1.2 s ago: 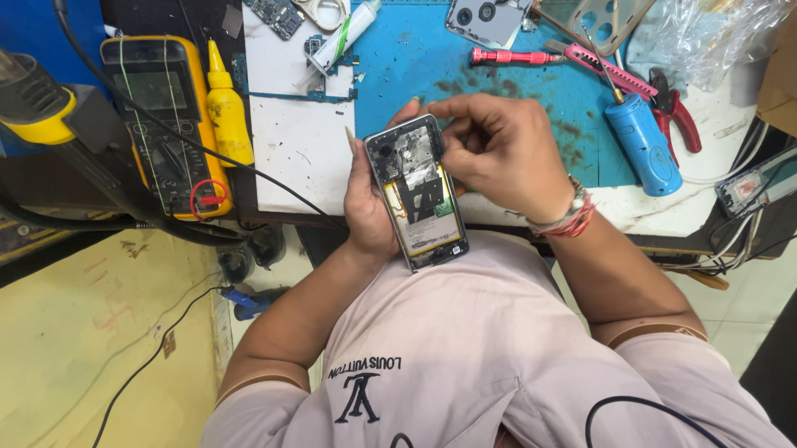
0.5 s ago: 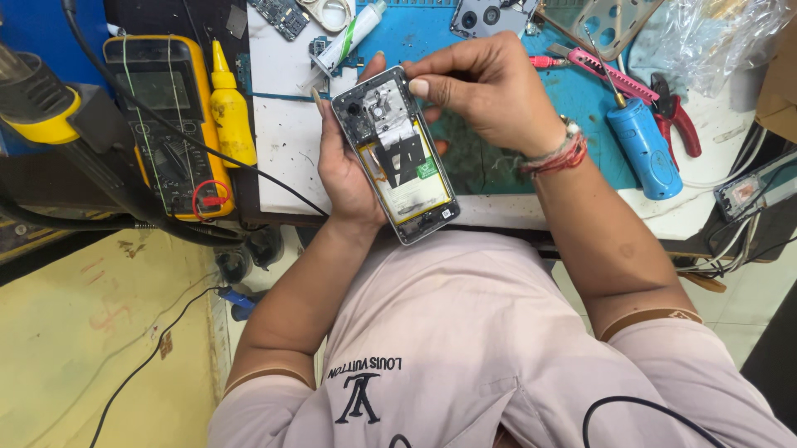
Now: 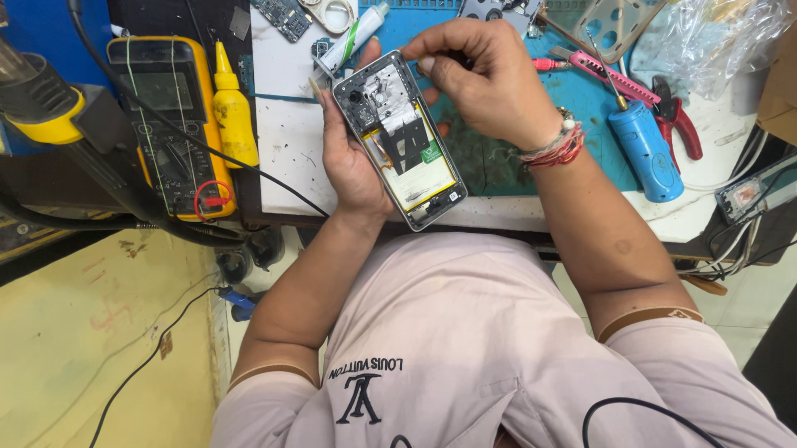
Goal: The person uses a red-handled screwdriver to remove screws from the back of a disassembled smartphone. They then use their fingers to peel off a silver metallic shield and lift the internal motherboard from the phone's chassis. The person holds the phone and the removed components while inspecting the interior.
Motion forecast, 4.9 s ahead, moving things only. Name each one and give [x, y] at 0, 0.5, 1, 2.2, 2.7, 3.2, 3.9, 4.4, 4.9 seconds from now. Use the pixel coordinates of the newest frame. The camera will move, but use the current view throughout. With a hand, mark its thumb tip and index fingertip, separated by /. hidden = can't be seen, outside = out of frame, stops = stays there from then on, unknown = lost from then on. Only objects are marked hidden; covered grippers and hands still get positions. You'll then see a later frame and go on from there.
opened smartphone with battery and motherboard: [398, 141] [398, 137] [386, 144] [398, 149] [395, 143] [419, 151] [432, 177] [438, 186] [445, 190]
silver phone frame with metallic shield: [395, 132] [395, 129] [383, 137] [414, 124] [417, 118] [479, 69] [559, 70] stops
left hand: [319, 95]/[375, 44] [319, 93]/[371, 45] [306, 105]/[366, 54] [366, 123]/[388, 78] [360, 121]/[388, 78] [353, 116]/[394, 75] [336, 133]/[441, 103] [363, 134]/[456, 116] [379, 133]/[465, 122]
right hand: [427, 60]/[409, 54] [436, 54]/[418, 50] [440, 44]/[436, 26] [419, 174]/[416, 152] [422, 156]/[427, 143] [508, 85]/[503, 75] [463, 163]/[467, 153] [460, 178]/[465, 163] [464, 172]/[481, 164]

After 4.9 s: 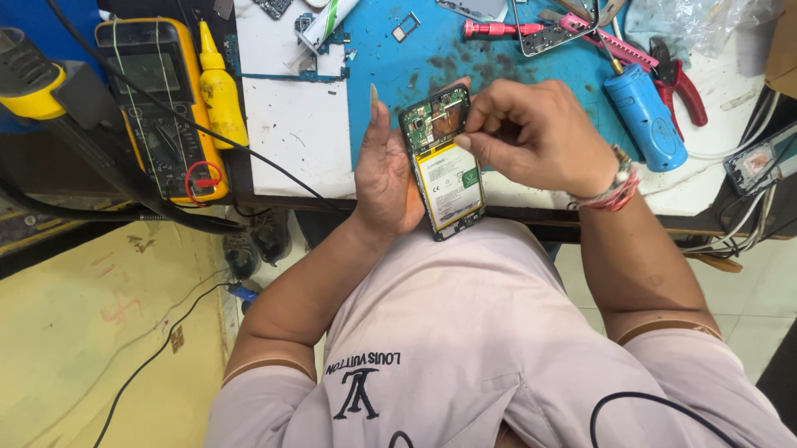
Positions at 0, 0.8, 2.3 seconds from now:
opened smartphone with battery and motherboard: [443, 162] [449, 164] [446, 124]
left hand: [372, 104]/[461, 90] [384, 108]/[468, 91] [347, 204]/[392, 161]
right hand: [462, 142]/[479, 133] [449, 159]/[459, 146] [456, 165]/[431, 124]

